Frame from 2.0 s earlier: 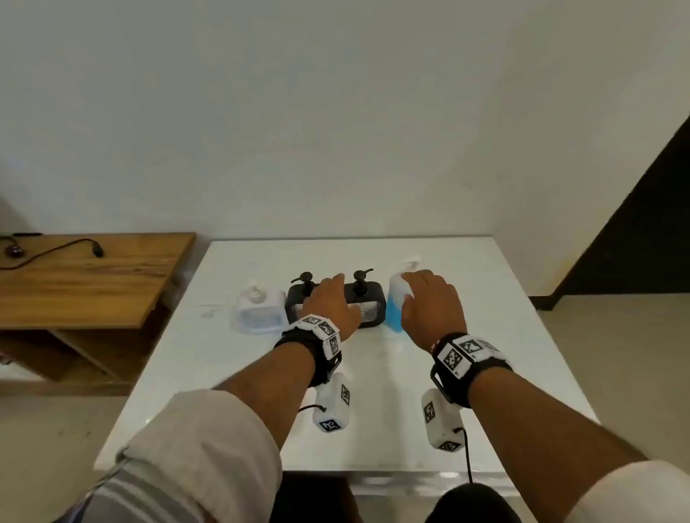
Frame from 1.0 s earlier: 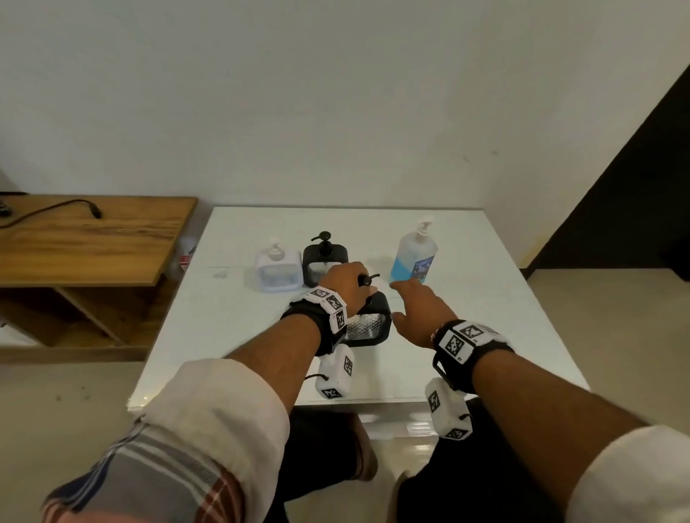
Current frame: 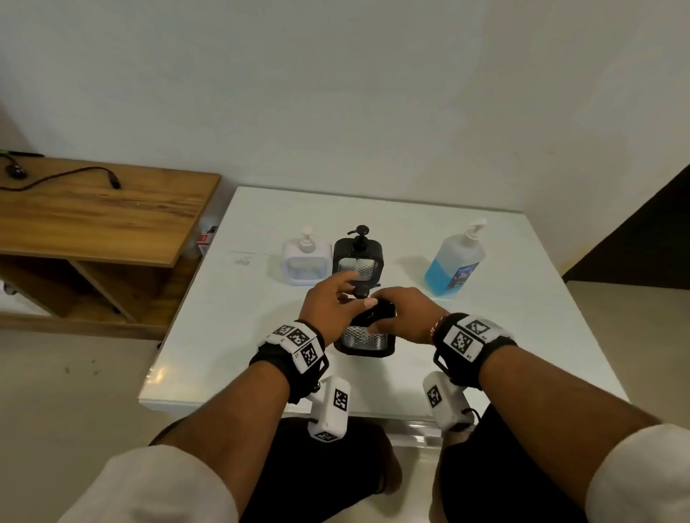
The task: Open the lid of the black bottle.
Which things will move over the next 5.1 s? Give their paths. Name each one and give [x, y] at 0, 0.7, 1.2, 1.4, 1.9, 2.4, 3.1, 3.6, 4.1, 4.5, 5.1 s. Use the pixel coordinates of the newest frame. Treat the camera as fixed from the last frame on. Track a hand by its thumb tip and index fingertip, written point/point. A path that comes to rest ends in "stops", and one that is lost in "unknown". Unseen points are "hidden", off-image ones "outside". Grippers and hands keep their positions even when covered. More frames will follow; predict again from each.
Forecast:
black square bottle with clear window: [367, 332] [375, 334] [379, 334] [380, 335] [383, 336] [379, 336] [382, 335] [380, 335] [388, 334] stops
black pump lid: [363, 292] [372, 304] [375, 304] [375, 303] [373, 304] [372, 303] [373, 302] [375, 303] [379, 305] [383, 303] [387, 304]
left hand: [371, 299]/[359, 276] [370, 321]/[370, 312] [378, 309]/[370, 306] [377, 309]/[367, 306] [376, 310]/[366, 306] [381, 317]/[372, 313] [388, 308]/[367, 311] [381, 317]/[376, 311] [395, 311]/[368, 309] [396, 314]/[375, 306] [394, 316]/[377, 308]
right hand: [369, 328]/[370, 309] [374, 333]/[375, 306] [374, 332]/[372, 311] [375, 331]/[373, 310] [375, 332]/[374, 312] [375, 331]/[372, 310] [375, 330]/[376, 317] [378, 333]/[378, 314] [383, 330]/[380, 313] [384, 332]/[385, 313] [387, 333]/[388, 315]

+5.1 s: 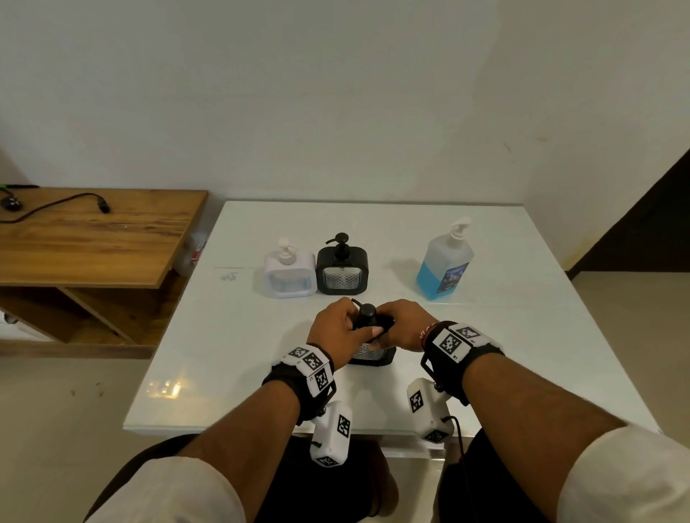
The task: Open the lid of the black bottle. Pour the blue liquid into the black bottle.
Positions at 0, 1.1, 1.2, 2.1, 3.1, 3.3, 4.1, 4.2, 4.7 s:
black square bottle with clear window: [373, 347] [369, 339] [370, 340] [370, 339] [374, 338] [374, 335] [341, 330] [346, 327] [348, 328]
black pump lid: [368, 314] [348, 264] [334, 259] [310, 334] hidden hidden [304, 359] stops
clear pump bottle of blue liquid: [445, 264] [445, 264] [445, 264] [445, 264] [445, 264] [437, 263] [396, 326] [399, 325] [401, 337]
left hand: [376, 327]/[358, 319] [360, 271]/[352, 264] [344, 262]/[340, 265] [323, 338]/[299, 347] [361, 349]/[365, 314] [362, 345]/[364, 317] [345, 317]/[329, 277] [349, 309]/[331, 271] [348, 313]/[340, 270]
right hand: [369, 345]/[371, 325] [376, 345]/[375, 318] [377, 344]/[377, 318] [388, 330]/[382, 301] [444, 239]/[454, 211] [458, 234]/[450, 222] [395, 286]/[392, 278] [393, 285]/[391, 275] [356, 317]/[348, 269]

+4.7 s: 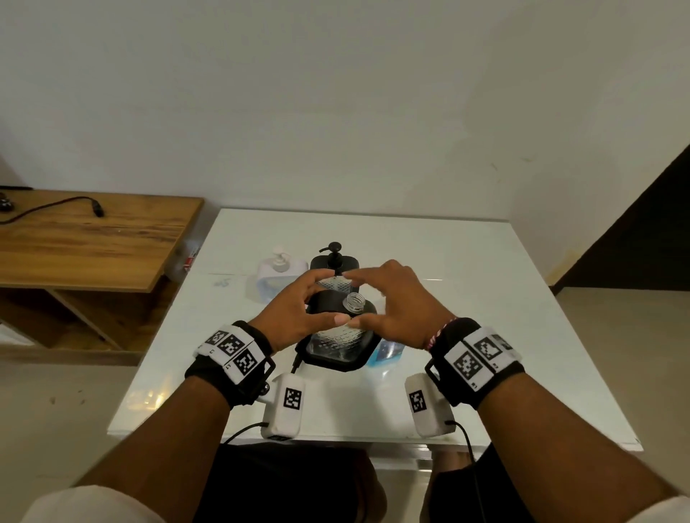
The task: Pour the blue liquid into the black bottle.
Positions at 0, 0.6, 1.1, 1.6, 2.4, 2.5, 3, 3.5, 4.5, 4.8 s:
black square bottle with clear window: [341, 332] [342, 322] [358, 321] [353, 316] [352, 322] [350, 321] [351, 324] [354, 321] [350, 320] [341, 325]
left hand: [340, 319]/[334, 277] [363, 338]/[327, 270] [374, 359]/[347, 282] [367, 347]/[336, 277] [364, 357]/[339, 279] [363, 357]/[339, 278] [361, 361]/[337, 280] [362, 356]/[335, 273] [366, 360]/[333, 269] [311, 270]/[323, 282]
right hand: [348, 322]/[342, 276] [345, 302]/[364, 279] [381, 257]/[399, 283] [397, 249]/[389, 289] [369, 270]/[371, 296] [364, 264]/[355, 300] [371, 273]/[369, 293] [374, 280]/[373, 294] [351, 307]/[355, 317] [351, 305]/[357, 315]

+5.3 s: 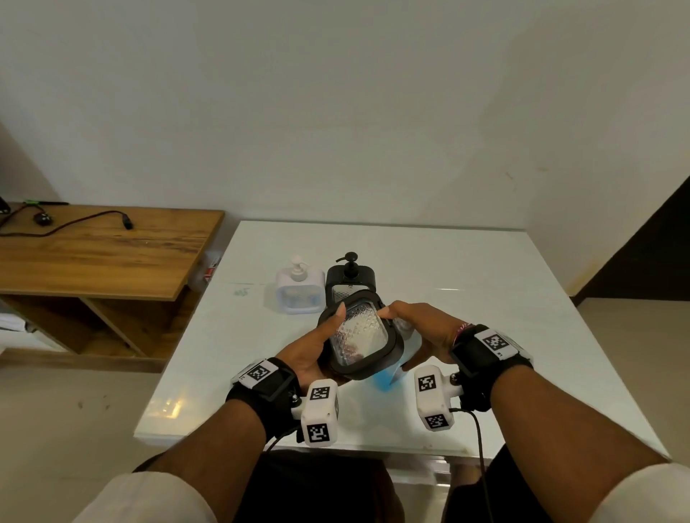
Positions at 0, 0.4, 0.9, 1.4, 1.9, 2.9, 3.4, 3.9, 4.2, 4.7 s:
left hand: [350, 312]/[366, 326] [349, 323]/[355, 322] [345, 316]/[354, 323] [341, 317]/[353, 323] [345, 315]/[353, 320] [330, 302]/[352, 318] stops
right hand: [378, 315]/[376, 325] [398, 275]/[378, 318] [389, 284]/[381, 312] [386, 288]/[382, 323] [384, 292]/[379, 321] [377, 284]/[376, 325] [376, 288]/[376, 322] [381, 289]/[380, 326] [378, 283]/[378, 327] [379, 292]/[375, 321]

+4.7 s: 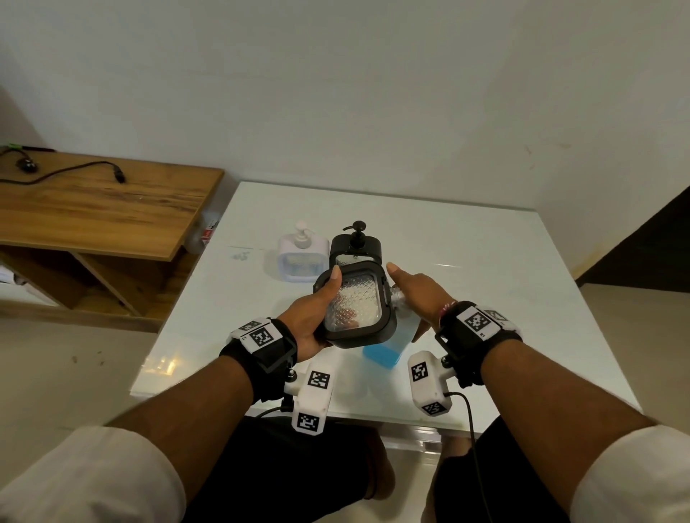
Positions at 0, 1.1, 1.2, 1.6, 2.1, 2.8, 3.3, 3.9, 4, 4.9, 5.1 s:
left hand: [340, 270]/[359, 285] [339, 270]/[359, 286] [340, 270]/[359, 286] [340, 269]/[360, 283] [339, 270]/[359, 285] [337, 259]/[347, 269] [335, 262]/[353, 275] stops
right hand: [389, 263]/[382, 293] [391, 264]/[388, 298] [389, 262]/[386, 300] [389, 262]/[387, 299] [394, 255]/[388, 298] [399, 255]/[377, 300] [391, 249]/[377, 295] [394, 250]/[389, 292] [399, 249]/[387, 291] [394, 253]/[374, 296] [398, 255]/[389, 301]

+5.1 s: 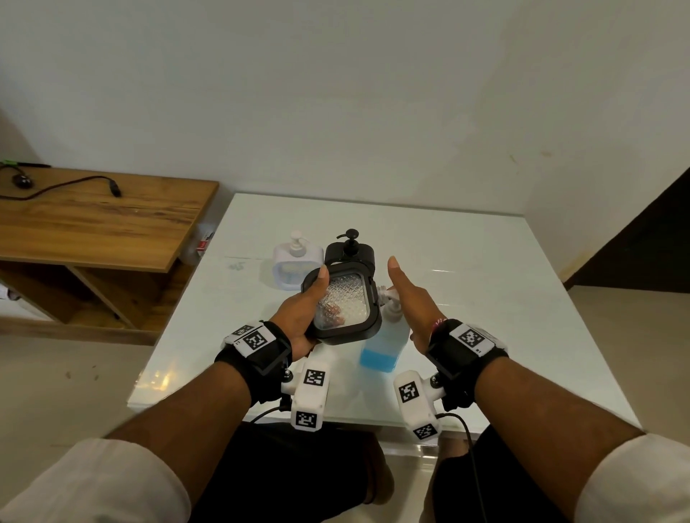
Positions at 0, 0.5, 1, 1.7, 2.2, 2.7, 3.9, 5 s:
right hand: [389, 261]/[382, 305] [391, 257]/[379, 292] [385, 266]/[380, 292] [393, 268]/[376, 296] [391, 271]/[371, 296] [391, 272]/[372, 298] [383, 270]/[382, 289] [406, 277]/[403, 279]

